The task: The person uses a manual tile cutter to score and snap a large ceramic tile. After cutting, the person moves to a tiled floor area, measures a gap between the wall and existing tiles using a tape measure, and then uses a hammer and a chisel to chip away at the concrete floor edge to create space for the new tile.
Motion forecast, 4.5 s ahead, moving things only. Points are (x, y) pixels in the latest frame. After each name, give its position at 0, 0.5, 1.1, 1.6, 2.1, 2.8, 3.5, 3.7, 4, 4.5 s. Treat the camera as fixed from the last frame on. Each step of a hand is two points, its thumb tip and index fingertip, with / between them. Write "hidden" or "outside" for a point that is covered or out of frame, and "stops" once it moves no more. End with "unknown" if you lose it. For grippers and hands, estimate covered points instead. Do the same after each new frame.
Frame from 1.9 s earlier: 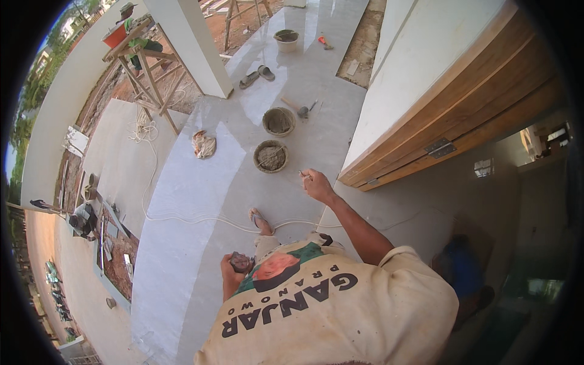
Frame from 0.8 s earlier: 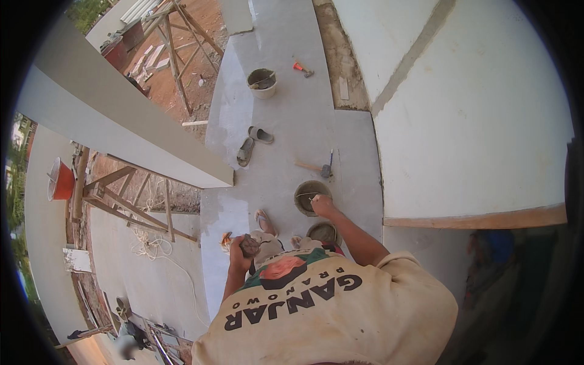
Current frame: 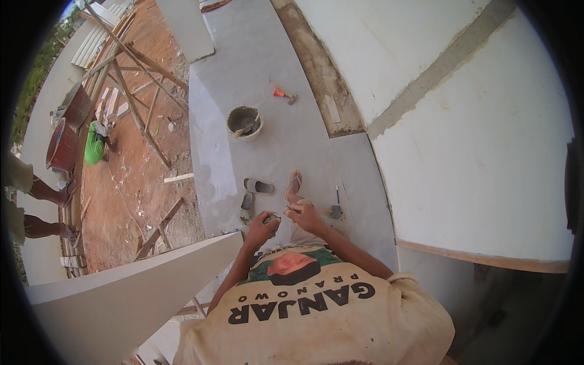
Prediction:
tape measure: (270, 219) (289, 118) (261, 49) (255, 23) (259, 1) outside outside (258, 2) (265, 20) (267, 27)
thin dark pencil-like stick: (291, 209) (301, 110) hidden hidden hidden hidden hidden hidden hidden hidden
left hand: (278, 221)/(277, 218) (296, 117)/(292, 117) (266, 55)/(262, 60) (257, 32)/(253, 36) (258, 10)/(253, 13) outside outside (257, 7)/(254, 8) (265, 22)/(262, 23) (269, 27)/(265, 29)
right hand: (287, 212)/(290, 216) (296, 113)/(300, 120) (306, 30)/(307, 34) (318, 10)/(318, 12) outside outside outside (295, 10)/(294, 11) (299, 24)/(297, 26) (301, 27)/(300, 29)

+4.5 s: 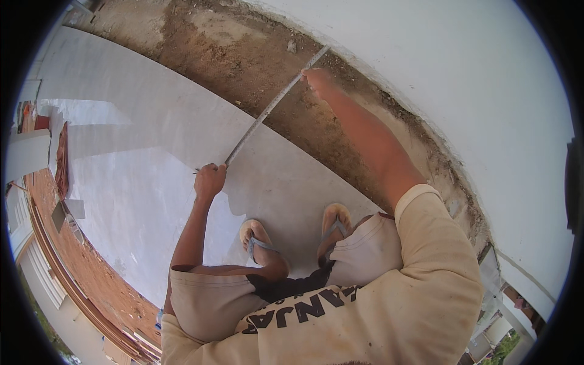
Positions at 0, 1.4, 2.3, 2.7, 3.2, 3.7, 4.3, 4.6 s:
tape measure: (217, 171) (226, 165) stops
left hand: (224, 165)/(218, 176) (229, 160)/(221, 162) (230, 159)/(222, 161) (229, 158)/(222, 160) (229, 158)/(222, 161) (229, 158)/(222, 160) (229, 157)/(222, 159) (229, 160)/(221, 166)
right hand: (302, 70)/(303, 80) (300, 67)/(303, 75) (301, 66)/(302, 75) (301, 68)/(302, 77) (300, 74)/(302, 78) (296, 82)/(299, 87) (302, 92)/(303, 95) (319, 110)/(319, 114)

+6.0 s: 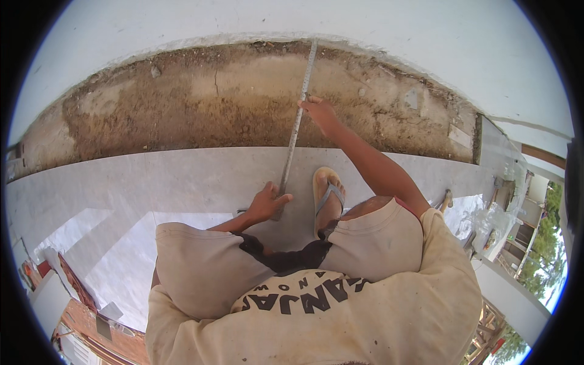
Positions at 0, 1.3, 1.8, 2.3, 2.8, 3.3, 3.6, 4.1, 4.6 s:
tape measure: (277, 206) (286, 189) stops
left hand: (290, 199)/(275, 194) (297, 193)/(281, 165) stops
right hand: (301, 104)/(304, 111) (287, 102)/(290, 105) stops

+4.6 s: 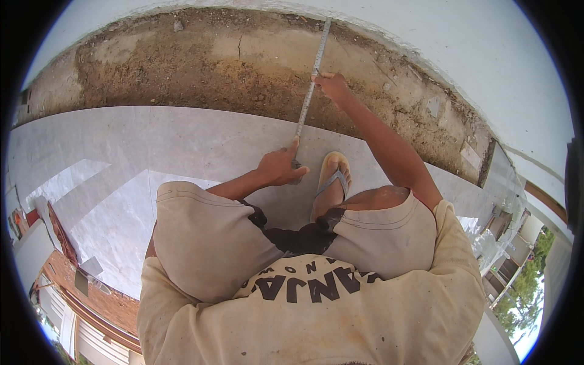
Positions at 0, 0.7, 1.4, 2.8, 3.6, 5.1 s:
tape measure: (295, 165) (294, 165) (290, 160) (410, 160) (383, 189) (381, 186)
wooden-handled steel hammer: hidden hidden hidden (445, 219) (446, 209) (406, 112)
chisel with orange hand guard: hidden hidden hidden (436, 233) (433, 210) (338, 56)
left hand: (306, 171)/(293, 137) (306, 172)/(294, 137) (298, 164)/(278, 130) (398, 169)/(396, 146) (388, 179)/(380, 165) (328, 36)/(335, 38)
right hand: (312, 78)/(314, 84) (312, 78)/(314, 84) (308, 87)/(311, 95) (429, 205)/(435, 207) (440, 206)/(437, 202) (402, 139)/(408, 125)

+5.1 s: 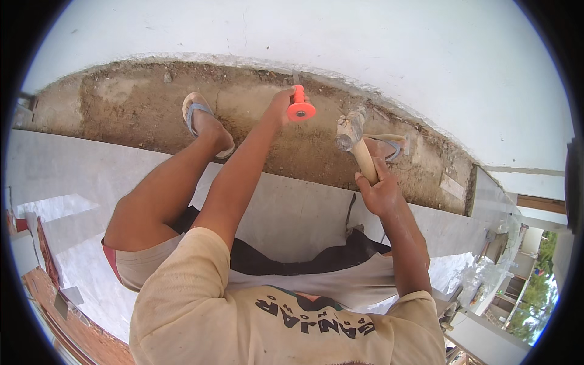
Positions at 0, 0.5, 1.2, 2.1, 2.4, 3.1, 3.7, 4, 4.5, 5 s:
wooden-handled steel hammer: (357, 144) (300, 156) (299, 122) (300, 118) (276, 182) (295, 116) (293, 164) (299, 119) (298, 137) (325, 136)
chisel with orange hand guard: (300, 105) (293, 98) (294, 93) (293, 91) (292, 93) (293, 87) (295, 89) (295, 88) (297, 89) (306, 85)
left hand: (293, 89)/(301, 90) (288, 85)/(298, 85) (291, 82)/(300, 83) (292, 80)/(300, 80) (289, 78)/(297, 79) (287, 78)/(295, 79) (290, 74)/(297, 75) (290, 78)/(297, 81) (291, 76)/(298, 77) (299, 73)/(305, 74)
right hand: (361, 174)/(367, 161) (314, 177)/(323, 155) (318, 148)/(326, 133) (316, 143)/(328, 129) (298, 185)/(306, 160) (311, 143)/(327, 130) (305, 162)/(319, 143) (316, 139)/(336, 133) (310, 153)/(325, 133) (333, 149)/(346, 136)

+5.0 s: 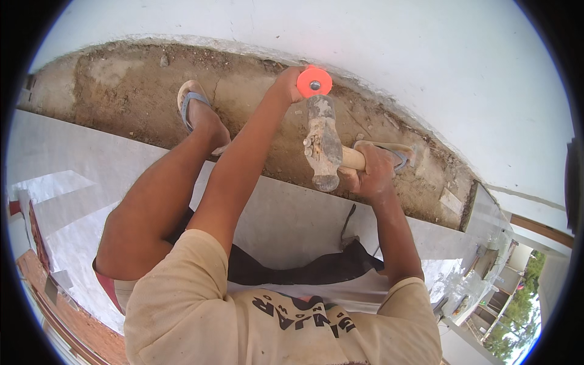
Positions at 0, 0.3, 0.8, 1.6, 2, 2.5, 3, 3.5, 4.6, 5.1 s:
wooden-handled steel hammer: (334, 151) (348, 128) (370, 149) (400, 161) (402, 156) (401, 152) (398, 164) (404, 162) (352, 119) (367, 153)
chisel with orange hand guard: (314, 82) (318, 101) (328, 91) (331, 86) (332, 85) (331, 81) (329, 86) (330, 83) (328, 82) (326, 95)
left hand: (307, 66)/(313, 68) (310, 79)/(314, 84) (317, 72)/(321, 75) (315, 68)/(319, 72) (316, 67)/(321, 72) (316, 62)/(321, 66) (313, 69)/(317, 70) (312, 66)/(320, 68) (311, 65)/(318, 68) (316, 74)/(318, 77)
right hand: (339, 163)/(355, 148) (338, 144)/(348, 145) (356, 149)/(355, 151) (371, 143)/(372, 147) (368, 143)/(370, 147) (370, 142)/(375, 146) (370, 152)/(373, 155) (374, 141)/(376, 145) (331, 128)/(336, 130) (344, 151)/(350, 156)

